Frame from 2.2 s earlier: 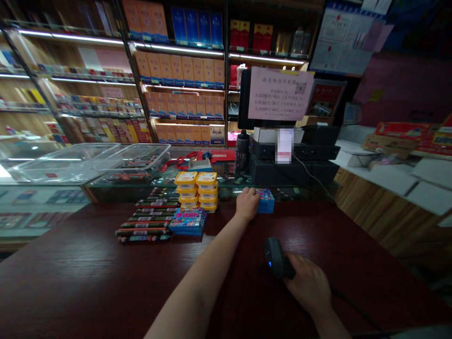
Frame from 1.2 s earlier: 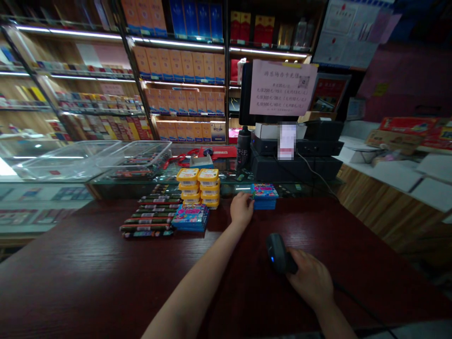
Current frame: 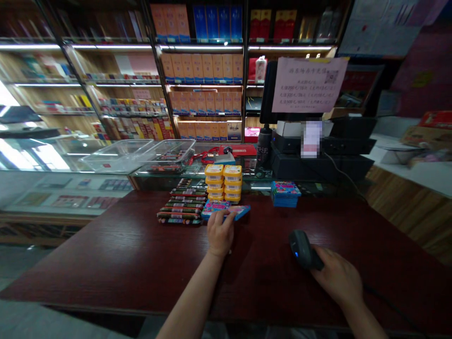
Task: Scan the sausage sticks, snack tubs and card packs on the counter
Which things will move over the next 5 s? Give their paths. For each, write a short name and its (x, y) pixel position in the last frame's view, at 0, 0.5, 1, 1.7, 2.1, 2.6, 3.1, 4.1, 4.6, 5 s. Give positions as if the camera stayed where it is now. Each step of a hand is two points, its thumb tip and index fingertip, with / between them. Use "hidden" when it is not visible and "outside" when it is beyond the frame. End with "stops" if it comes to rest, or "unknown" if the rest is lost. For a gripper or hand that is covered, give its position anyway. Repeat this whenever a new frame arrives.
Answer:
blue card pack: (237, 213) (245, 211) (242, 211) (244, 211) (255, 188) (290, 186) stops
left hand: (231, 218)/(236, 214) (242, 219)/(237, 214) (242, 219)/(236, 214) (246, 220)/(236, 214) (254, 198)/(252, 196) (291, 195)/(290, 193) (280, 190)/(281, 190) (279, 195)/(282, 188) (235, 218)/(230, 204) (224, 220)/(226, 216)
right hand: (315, 260)/(310, 249) (312, 260)/(309, 249) (298, 268)/(296, 257) (314, 259)/(308, 248) (312, 258)/(307, 247) (312, 259)/(306, 246) (313, 260)/(306, 246) (314, 260)/(306, 247) (313, 260)/(308, 249) (314, 262)/(308, 250)

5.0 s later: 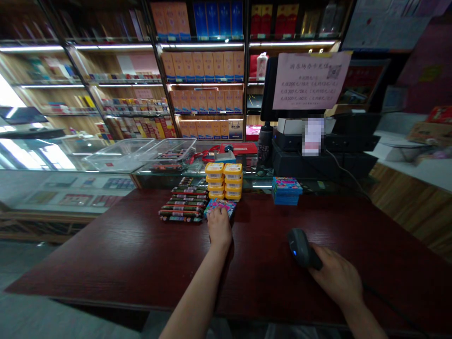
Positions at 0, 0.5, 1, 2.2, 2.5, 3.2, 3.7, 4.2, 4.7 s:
blue card pack: (222, 207) (245, 208) (243, 206) (246, 202) (268, 184) (286, 181) stops
left hand: (224, 218)/(226, 214) (237, 210)/(235, 210) (241, 213)/(236, 213) (244, 209)/(237, 206) (262, 191)/(262, 189) (282, 187)/(279, 181) (282, 186)/(281, 185) (275, 195)/(277, 191) (234, 217)/(227, 203)
right hand: (314, 260)/(308, 248) (313, 260)/(308, 247) (298, 260)/(296, 246) (311, 257)/(306, 246) stops

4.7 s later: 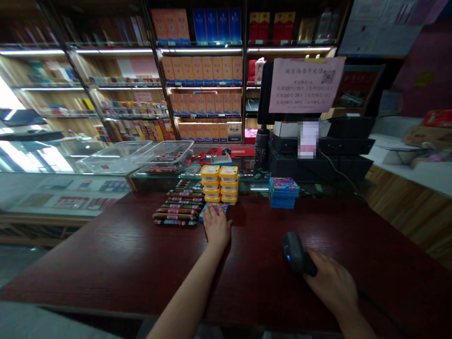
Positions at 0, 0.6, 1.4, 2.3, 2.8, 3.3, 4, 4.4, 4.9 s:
blue card pack: (213, 209) (229, 209) (235, 209) (236, 210) (247, 196) (285, 181) stops
left hand: (230, 220)/(223, 206) (228, 215)/(227, 212) (234, 217)/(229, 212) (237, 219)/(230, 211) (246, 204)/(241, 199) (287, 184)/(289, 187) (278, 185)/(277, 186) (269, 199)/(272, 196) (238, 221)/(239, 212)
right hand: (307, 264)/(303, 251) (307, 264)/(303, 252) (287, 269)/(287, 255) (301, 263)/(296, 250) (301, 262)/(295, 250) (302, 263)/(295, 248) (304, 264)/(295, 248) (304, 265)/(296, 248) (302, 265)/(297, 252)

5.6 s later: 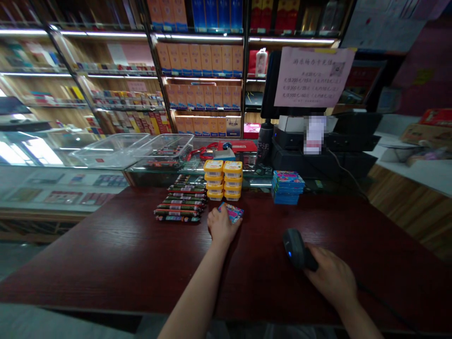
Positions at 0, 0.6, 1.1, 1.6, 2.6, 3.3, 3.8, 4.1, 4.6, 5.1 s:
blue card pack: (232, 213) (235, 207) (233, 206) (233, 207) (273, 181) (288, 174) stops
yellow snack tub: (233, 167) (233, 167) (233, 167) (233, 167) (233, 167) (233, 167) (233, 167) (233, 167) (233, 166) (246, 186)
left hand: (240, 219)/(225, 207) (229, 206)/(231, 201) (231, 209)/(230, 202) (230, 209)/(229, 202) (269, 184)/(274, 180) (283, 178)/(282, 178) (280, 179)/(281, 178) (252, 179)/(255, 175) (225, 171)/(228, 171) (237, 192)/(238, 189)
right hand: (309, 260)/(304, 247) (305, 257)/(302, 247) (284, 262)/(286, 255) (290, 262)/(288, 248) (303, 260)/(295, 245) stops

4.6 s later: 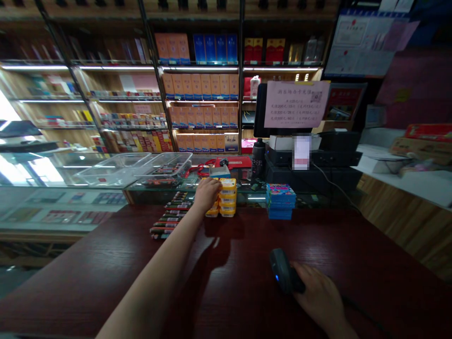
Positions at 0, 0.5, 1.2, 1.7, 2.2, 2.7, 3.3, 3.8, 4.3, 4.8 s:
yellow snack tub: (227, 184) (240, 204) (238, 227) (239, 229) (246, 230) (279, 222) (287, 222) stops
yellow snack tub: (227, 195) (227, 195) (227, 195) (227, 195) (227, 195) (227, 195) (227, 195) (230, 193) (238, 204) (235, 230)
left hand: (220, 189)/(224, 189) (231, 209)/(232, 207) (231, 235)/(231, 233) (234, 236)/(234, 235) (246, 240)/(241, 228) (275, 231)/(272, 219) (270, 222)/(269, 214) (223, 200)/(226, 197) (227, 207)/(230, 204) (228, 233)/(230, 230)
right hand: (299, 283)/(289, 265) (299, 282)/(289, 265) (279, 294)/(276, 274) (293, 290)/(285, 273) (304, 287)/(294, 270) (305, 285)/(295, 268) (307, 286)/(295, 268) (305, 286)/(295, 270) (304, 286)/(294, 269) (292, 287)/(285, 268)

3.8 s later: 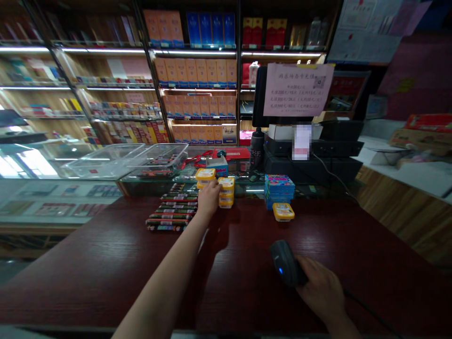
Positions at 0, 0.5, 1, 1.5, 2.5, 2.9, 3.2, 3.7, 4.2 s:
black barcode scanner: (286, 264) (286, 264) (284, 258) (274, 263) (283, 262) stops
yellow snack tub: (226, 184) (234, 194) (232, 221) (231, 221) (252, 216) (288, 204) stops
left hand: (220, 191)/(223, 188) (223, 198)/(226, 195) (225, 224)/(227, 221) (225, 226)/(227, 224) (244, 222)/(247, 220) (279, 210)/(280, 208) (282, 211)/(282, 209) (280, 222)/(274, 204) (286, 222)/(275, 205)
right hand: (300, 273)/(291, 258) (300, 273)/(291, 258) (288, 275)/(282, 257) (271, 279)/(269, 267) (299, 273)/(290, 258) stops

